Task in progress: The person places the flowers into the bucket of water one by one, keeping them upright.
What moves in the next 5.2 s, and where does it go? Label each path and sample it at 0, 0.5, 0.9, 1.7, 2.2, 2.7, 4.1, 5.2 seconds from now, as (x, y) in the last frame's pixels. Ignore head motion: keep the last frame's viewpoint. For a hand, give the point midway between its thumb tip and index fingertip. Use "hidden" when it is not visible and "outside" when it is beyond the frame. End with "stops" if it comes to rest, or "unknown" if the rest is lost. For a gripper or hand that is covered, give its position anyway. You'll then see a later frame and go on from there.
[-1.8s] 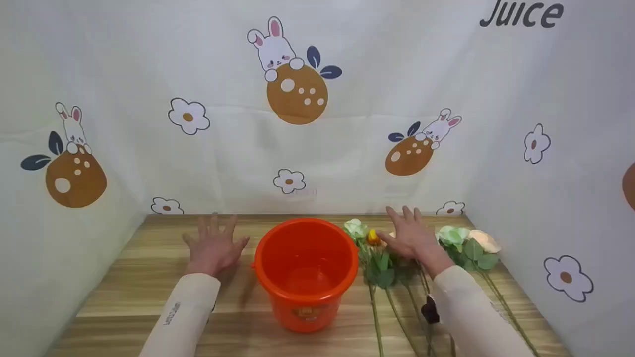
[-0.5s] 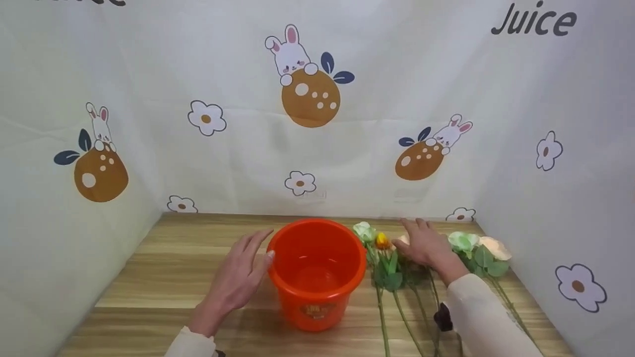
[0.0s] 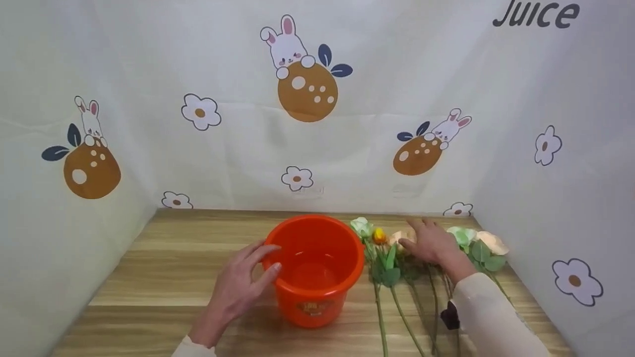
peach rose with leafy stem: (487, 261) (487, 261) (487, 261) (487, 261) (487, 261) (484, 261) hidden (469, 230)
right hand: (400, 231) (417, 237) (439, 246) (476, 272) unknown

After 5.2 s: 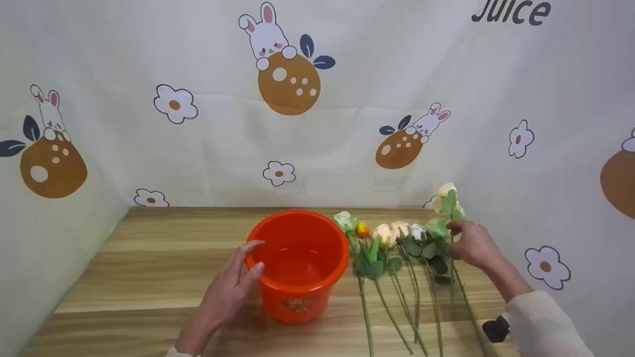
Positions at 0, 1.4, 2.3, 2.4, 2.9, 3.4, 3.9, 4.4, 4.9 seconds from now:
peach rose with leafy stem: (452, 222) (413, 201) (396, 187) (395, 184) (386, 179) (376, 177) (363, 177) (354, 175) (338, 174)
right hand: (447, 240) (404, 223) (385, 208) (384, 207) (374, 201) (366, 200) (354, 197) (344, 194) (328, 198)

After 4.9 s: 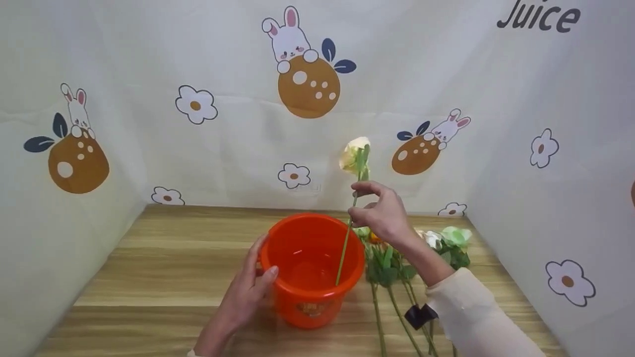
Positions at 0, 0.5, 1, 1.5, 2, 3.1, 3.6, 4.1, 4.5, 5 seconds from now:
peach rose with leafy stem: (358, 179) (337, 187) (319, 196) (305, 200) (294, 203) (284, 219) (282, 219) (284, 220) stops
right hand: (345, 203) (325, 213) (307, 223) (296, 229) (286, 235) (279, 254) (279, 256) (283, 257) (292, 250) (318, 223)

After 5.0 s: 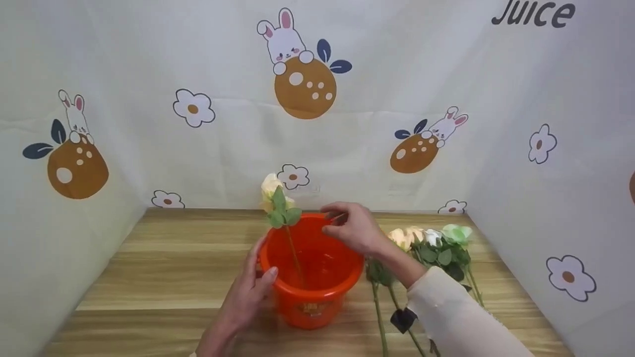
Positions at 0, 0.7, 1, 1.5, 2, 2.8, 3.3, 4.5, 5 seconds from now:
right hand: (317, 224) (359, 217) (373, 221) (397, 225) (413, 234) (438, 249) (451, 262) (456, 285) (461, 289)

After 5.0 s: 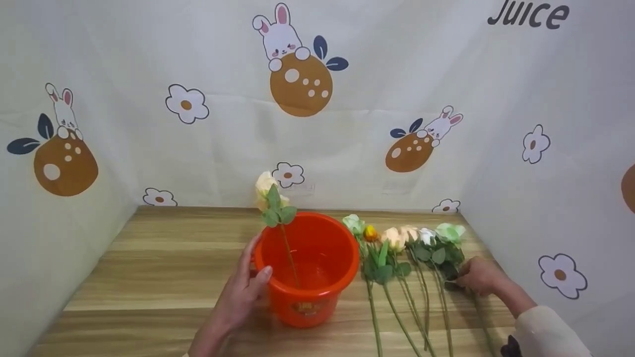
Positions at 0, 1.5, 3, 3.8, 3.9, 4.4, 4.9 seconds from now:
pale green rose with leafy stem: (458, 258) (459, 250) (453, 238) (444, 228) (442, 228) (442, 225) (435, 224)
right hand: (454, 288) (459, 275) (441, 257) (433, 245) (432, 244) (428, 239) (423, 232)

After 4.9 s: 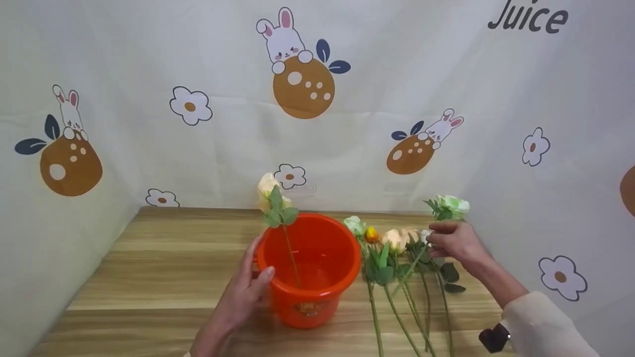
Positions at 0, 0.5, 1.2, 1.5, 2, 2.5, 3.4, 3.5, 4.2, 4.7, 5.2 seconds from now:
pale green rose with leafy stem: (437, 223) (434, 219) (426, 216) (425, 215) (423, 213) (415, 208) (407, 199) (405, 198) (394, 193) (382, 190) (370, 190)
right hand: (424, 234) (419, 228) (413, 224) (412, 221) (408, 218) (400, 215) (389, 212) (387, 211) (375, 211) (362, 213) (350, 217)

